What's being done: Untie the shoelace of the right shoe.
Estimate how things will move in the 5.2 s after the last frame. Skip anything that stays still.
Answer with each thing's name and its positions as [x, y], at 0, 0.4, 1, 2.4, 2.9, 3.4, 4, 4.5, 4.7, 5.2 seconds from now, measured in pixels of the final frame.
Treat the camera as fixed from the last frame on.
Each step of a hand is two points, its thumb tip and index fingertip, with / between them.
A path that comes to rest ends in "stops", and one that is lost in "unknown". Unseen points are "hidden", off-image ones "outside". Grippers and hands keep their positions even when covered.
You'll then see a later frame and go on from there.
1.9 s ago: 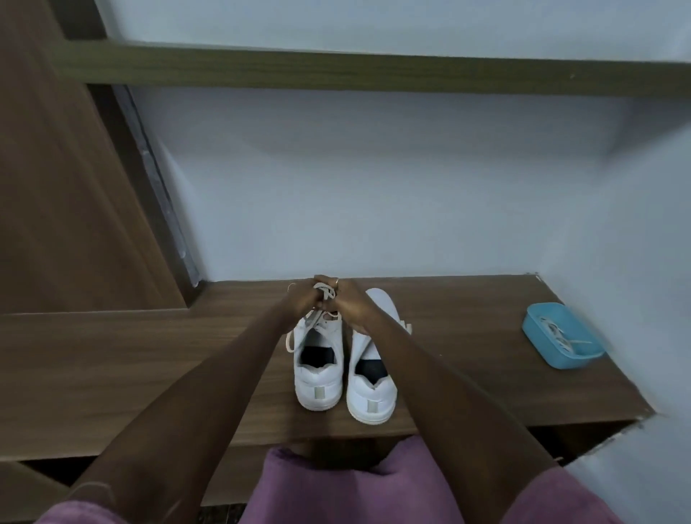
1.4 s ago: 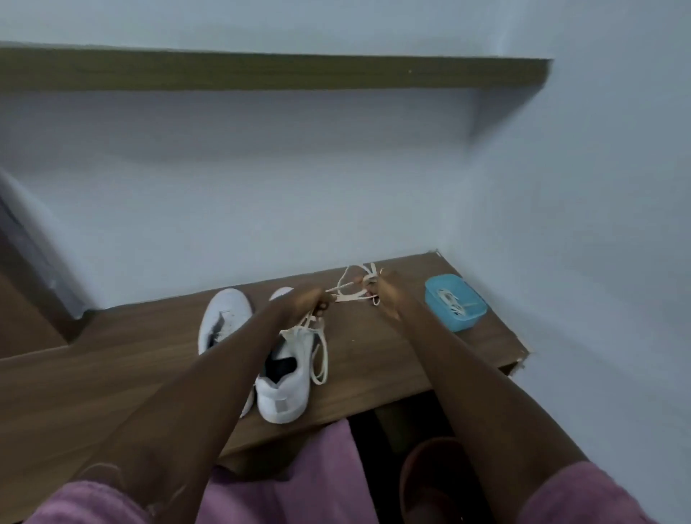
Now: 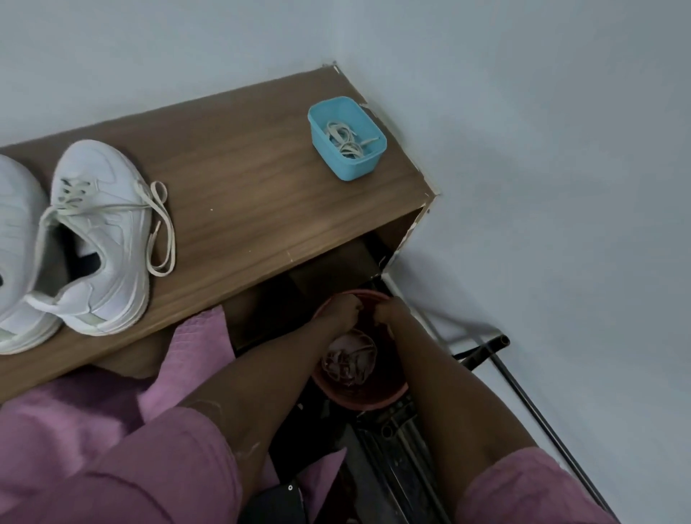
white shoelace: [146, 208] [146, 208] [149, 226] [107, 184] [111, 186] [102, 201] [87, 211] [104, 210] [96, 209] [105, 205]
left hand: [357, 311]/[361, 311] [317, 275]/[316, 270] [43, 175]/[70, 165] outside outside [1, 190]/[7, 187] [48, 218]/[55, 222] [42, 214]/[59, 221] [38, 211]/[49, 220] [35, 212]/[53, 215]

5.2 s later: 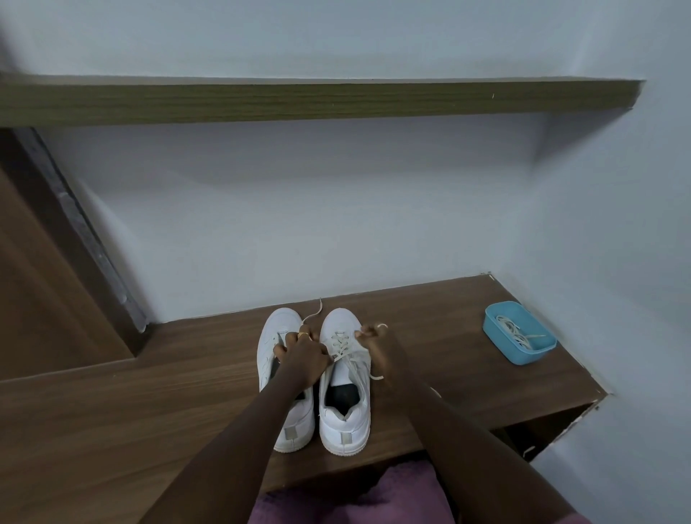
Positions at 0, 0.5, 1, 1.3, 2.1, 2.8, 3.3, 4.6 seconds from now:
white shoelace: [348, 352] [348, 351] [340, 358] [348, 351] [344, 350] [389, 359] [352, 351] [343, 353]
left hand: [331, 353]/[331, 355] [329, 354]/[322, 348] [328, 352]/[319, 347] [328, 354]/[321, 350] [330, 354]/[321, 348] [326, 355]/[319, 356] [329, 354]/[323, 351] [327, 350]/[327, 352]
right hand: [355, 338]/[356, 338] [353, 347]/[355, 348] [343, 358]/[344, 349] [355, 340]/[354, 344] [350, 344]/[348, 348] [335, 376]/[339, 367] [362, 344]/[360, 341] [335, 358]/[339, 354]

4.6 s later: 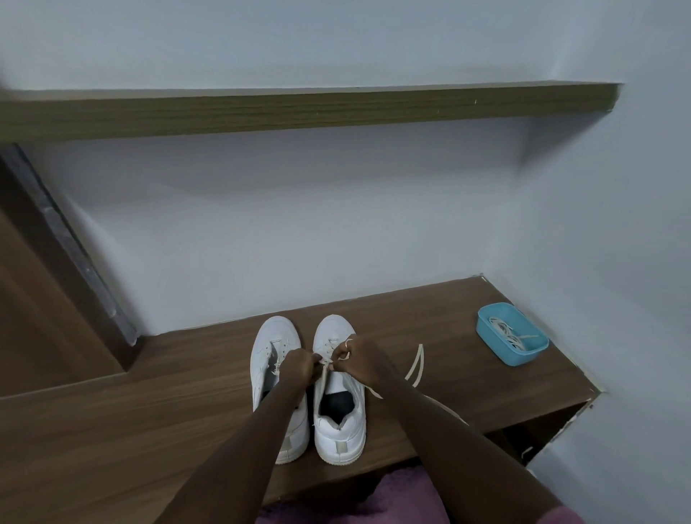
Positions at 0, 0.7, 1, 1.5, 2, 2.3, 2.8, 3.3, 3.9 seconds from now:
white shoelace: [337, 360] [350, 368] [353, 369] [349, 368] [351, 369] [350, 367] [344, 369] [316, 355] [330, 360]
left hand: [321, 358]/[321, 360] [321, 342]/[313, 358] [333, 360]/[333, 363] [325, 364]/[326, 370] [302, 358]/[310, 351] [323, 369]/[334, 360] [310, 332]/[319, 344] [282, 336]/[289, 345] [308, 334]/[317, 348]
right hand: [329, 365]/[332, 362] [338, 356]/[344, 364] [332, 344]/[336, 349] [336, 349]/[335, 351] [328, 368]/[330, 363] [329, 340]/[334, 348] [332, 341]/[330, 349] [327, 361]/[330, 362] [328, 346]/[328, 349]

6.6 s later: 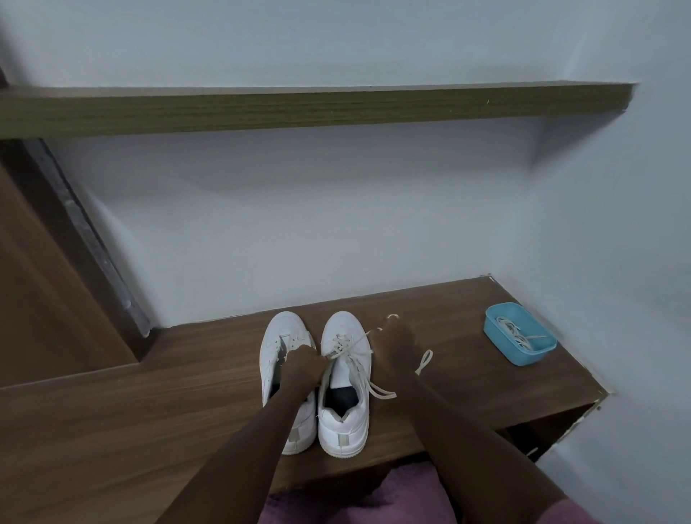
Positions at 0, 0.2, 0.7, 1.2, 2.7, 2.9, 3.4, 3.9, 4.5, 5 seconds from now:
white shoelace: [357, 353] [371, 348] [358, 356] [394, 373] [362, 363] [364, 363] [400, 367] [371, 368] [369, 368] [348, 351]
left hand: [321, 355]/[320, 371] [324, 358]/[322, 376] [321, 358]/[321, 374] [328, 352]/[319, 363] [326, 351]/[320, 366] [330, 350]/[322, 362] [340, 353]/[344, 350] [318, 346]/[316, 349] [340, 345]/[342, 345] [330, 334]/[329, 326]
right hand: [381, 328]/[381, 325] [339, 364]/[341, 362] [397, 336]/[395, 337] [341, 375]/[343, 371] [393, 312]/[395, 317] [395, 318]/[398, 322] [346, 354]/[349, 354] [367, 341]/[367, 347] [365, 345]/[367, 352] [359, 347]/[359, 349]

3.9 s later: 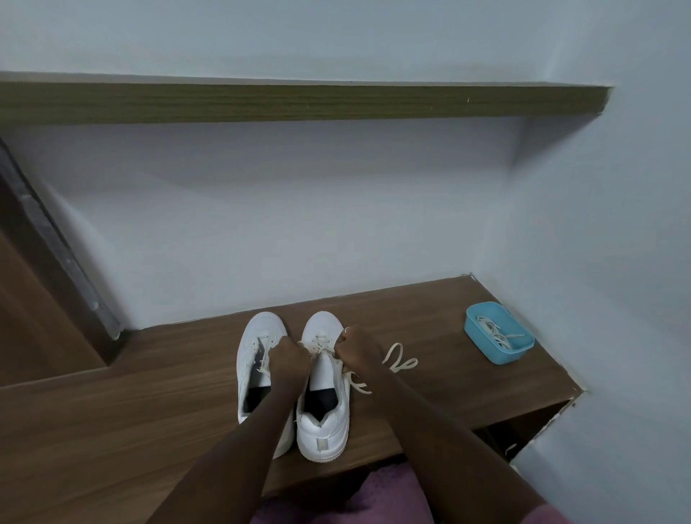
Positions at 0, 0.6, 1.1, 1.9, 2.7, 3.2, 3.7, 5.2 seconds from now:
white shoelace: [351, 370] [349, 370] [327, 352] [317, 350] [315, 351] [319, 351] [319, 349] hidden
left hand: [297, 347]/[295, 351] [319, 346]/[322, 346] [309, 336]/[308, 326] [291, 339]/[292, 325] [277, 337]/[276, 337] [291, 338]/[291, 323] [301, 363]/[301, 366] [307, 352]/[299, 371]

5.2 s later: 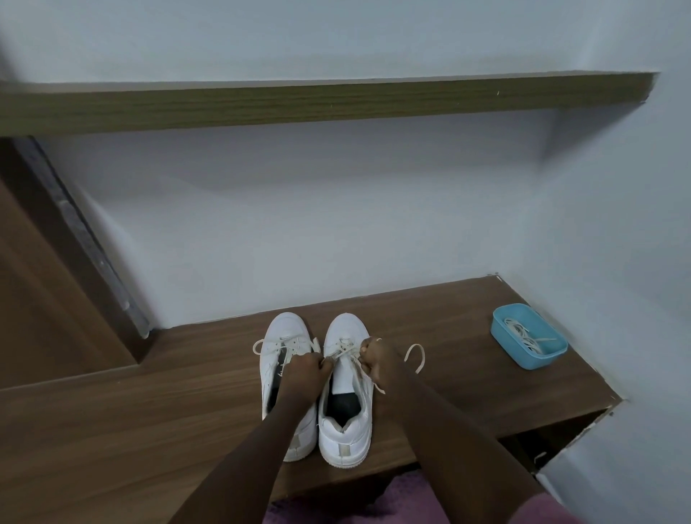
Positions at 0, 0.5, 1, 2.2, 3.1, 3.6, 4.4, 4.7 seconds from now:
white shoelace: hidden [341, 352] [356, 352] [388, 365] [392, 367] [376, 361] [406, 370] [411, 370]

